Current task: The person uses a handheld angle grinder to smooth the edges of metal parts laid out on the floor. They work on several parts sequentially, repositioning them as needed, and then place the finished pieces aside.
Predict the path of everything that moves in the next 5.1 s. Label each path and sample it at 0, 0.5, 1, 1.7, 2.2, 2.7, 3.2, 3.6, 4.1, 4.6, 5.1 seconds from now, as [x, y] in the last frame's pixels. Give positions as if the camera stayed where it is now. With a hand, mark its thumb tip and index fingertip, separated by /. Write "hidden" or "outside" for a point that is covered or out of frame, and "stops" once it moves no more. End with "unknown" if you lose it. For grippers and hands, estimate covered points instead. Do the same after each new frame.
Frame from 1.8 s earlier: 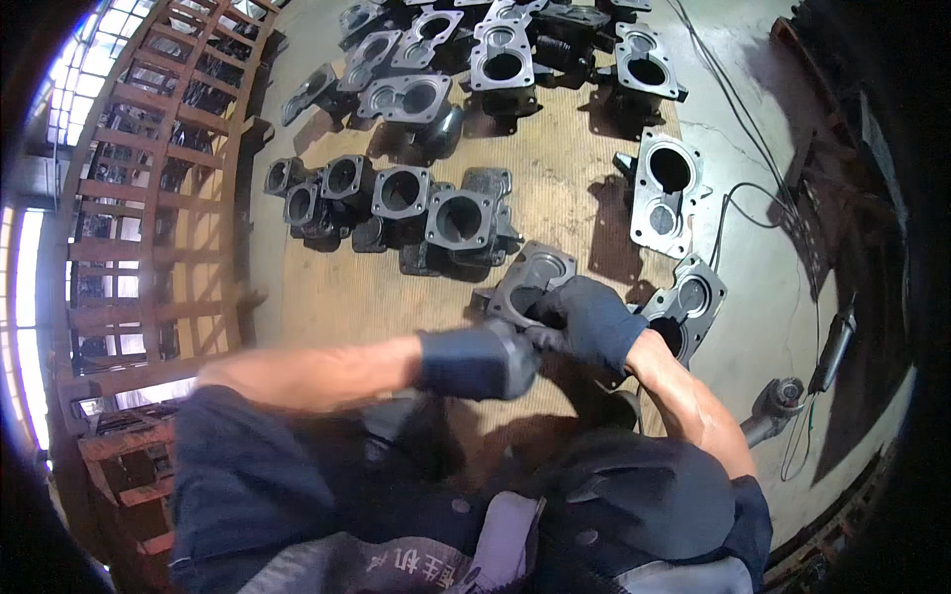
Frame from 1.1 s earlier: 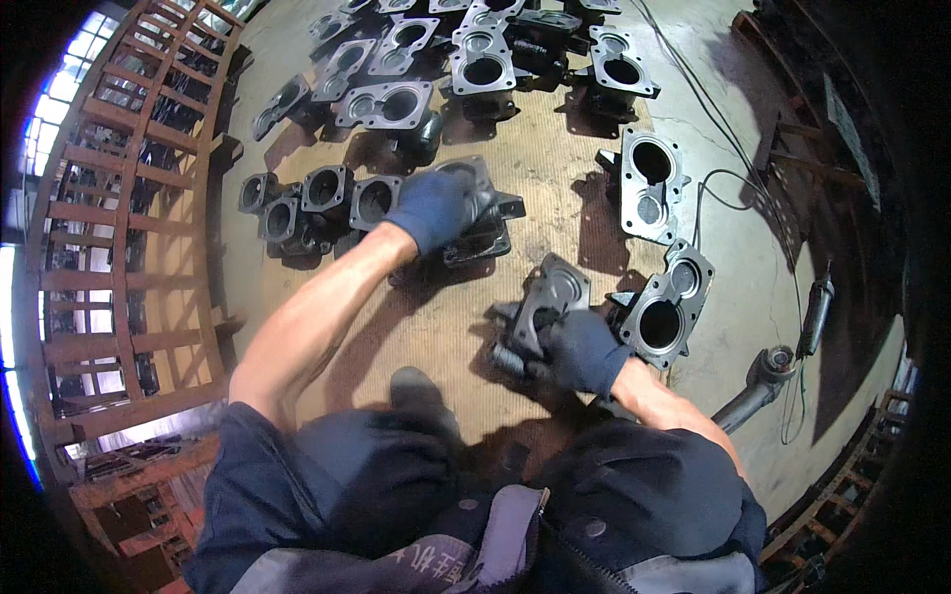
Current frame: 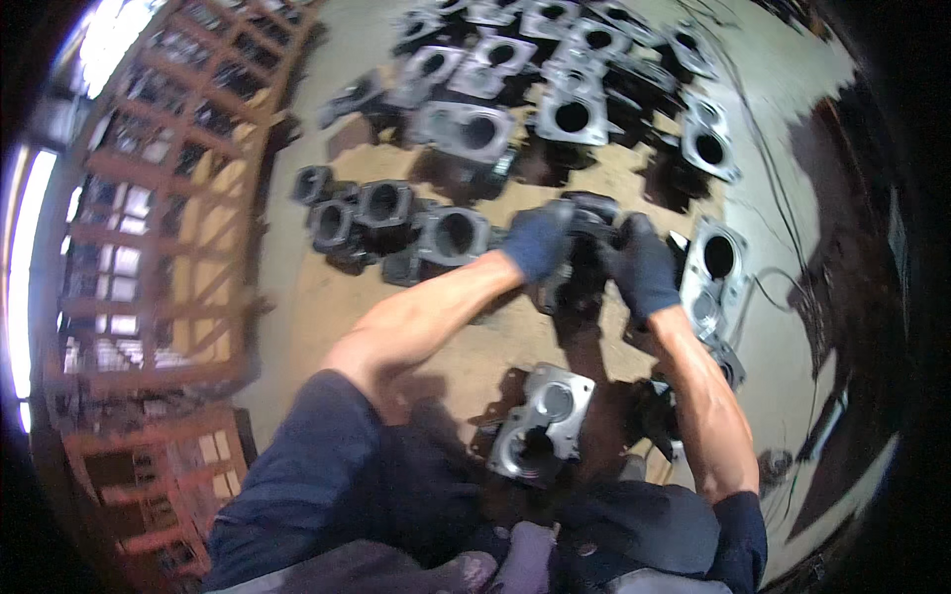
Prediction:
gray flanged metal casting: [581, 258] [592, 288] [573, 287] stops
gray flanged metal casting: [452, 245] [452, 245] [459, 259] [430, 289] [459, 278] [453, 251] stops
gray flanged metal casting: [386, 217] [386, 217] [386, 217] [386, 217] [386, 217] [401, 222] [395, 318] [381, 325] [358, 316] [413, 277] [407, 300]
left hand: [578, 234]/[589, 220] [603, 238]/[603, 206] [471, 265]/[464, 259] [394, 250]/[409, 239] [447, 286]/[461, 286] [419, 219]/[407, 222] [372, 313]/[372, 310] [347, 307]/[358, 311] [354, 346]/[358, 340] [343, 297]/[323, 275] [359, 269]/[346, 263]
right hand: [601, 239]/[621, 229] [634, 232]/[650, 228] [596, 229]/[601, 198] [466, 252]/[479, 267] [505, 230]/[512, 220] [510, 206]/[518, 188] [442, 216]/[450, 191] [371, 292]/[404, 277] [355, 282]/[355, 281] [419, 301]/[412, 276] [399, 345]/[401, 345]

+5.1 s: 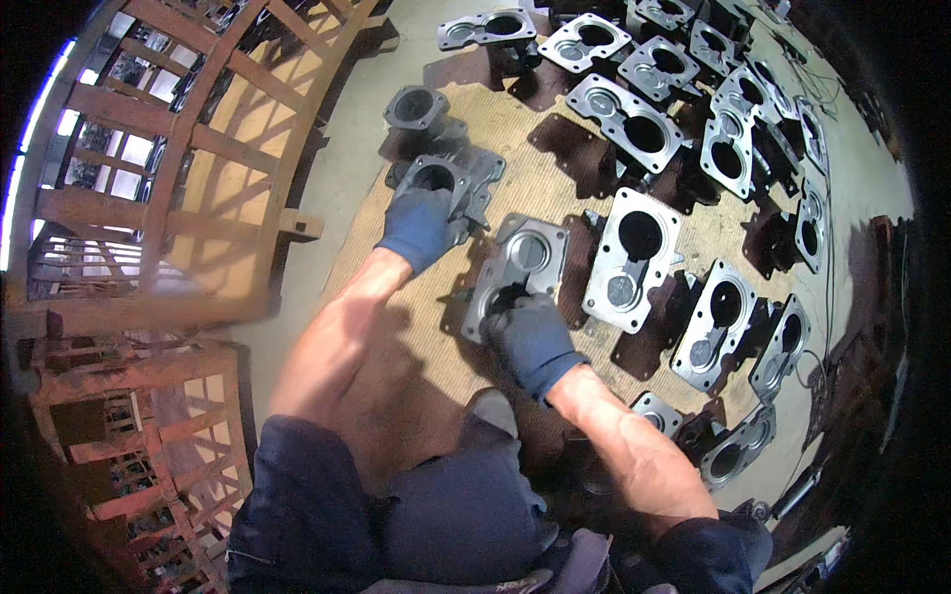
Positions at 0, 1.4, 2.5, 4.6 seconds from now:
gray flanged metal casting: [446, 189] [364, 319] [426, 333] [426, 333]
gray flanged metal casting: [415, 117] [415, 117] [423, 150] [427, 176]
left hand: [460, 224]/[442, 211] [358, 323]/[344, 307] [433, 153]/[427, 145] [400, 186]/[392, 184]
right hand: [502, 331]/[501, 329] [640, 161]/[644, 149] [771, 186]/[769, 183] [862, 381]/[868, 371]

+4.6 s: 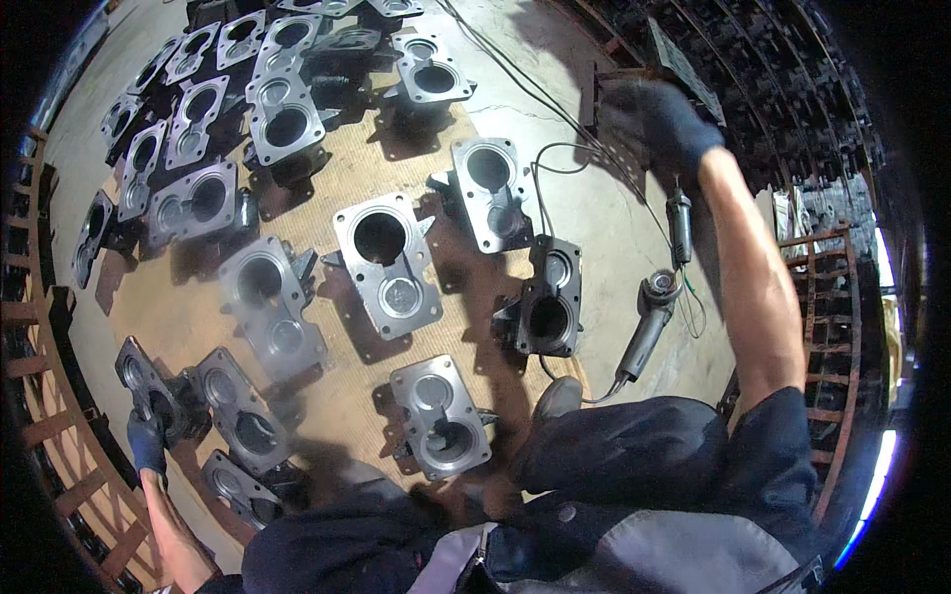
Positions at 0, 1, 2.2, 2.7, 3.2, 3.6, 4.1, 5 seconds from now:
corded angle grinder: [649, 322] [640, 319] [692, 246] [639, 242] [616, 236] [608, 232] [599, 234] [586, 230]
left hand: [153, 406]/[151, 407] [481, 237]/[496, 189] [673, 329]/[646, 294] [671, 315]/[654, 283] [662, 304]/[655, 290] [658, 301]/[649, 289] [654, 295]/[646, 277] [651, 282]/[645, 258]
right hand: [605, 116]/[606, 99] [636, 318]/[638, 322] [701, 253]/[677, 232] [657, 253]/[633, 238] [617, 242]/[615, 225] [611, 238]/[616, 223] [607, 261]/[601, 236] [597, 259]/[594, 227]

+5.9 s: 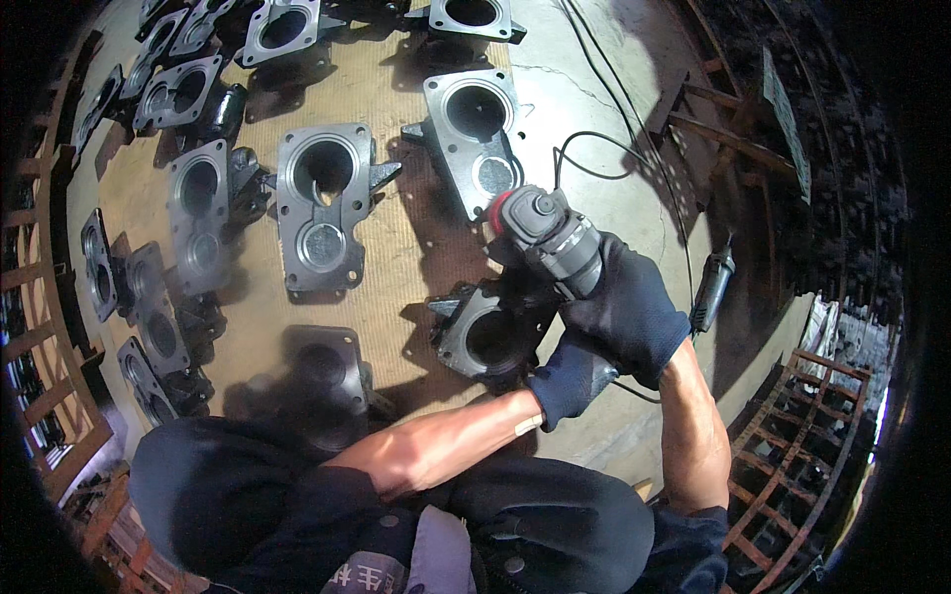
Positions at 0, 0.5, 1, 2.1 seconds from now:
corded angle grinder: [568, 258] [560, 267] [562, 267] [592, 263]
left hand: [632, 346]/[636, 322] [623, 361]/[629, 335] [620, 352]/[625, 324] [632, 371]/[634, 338]

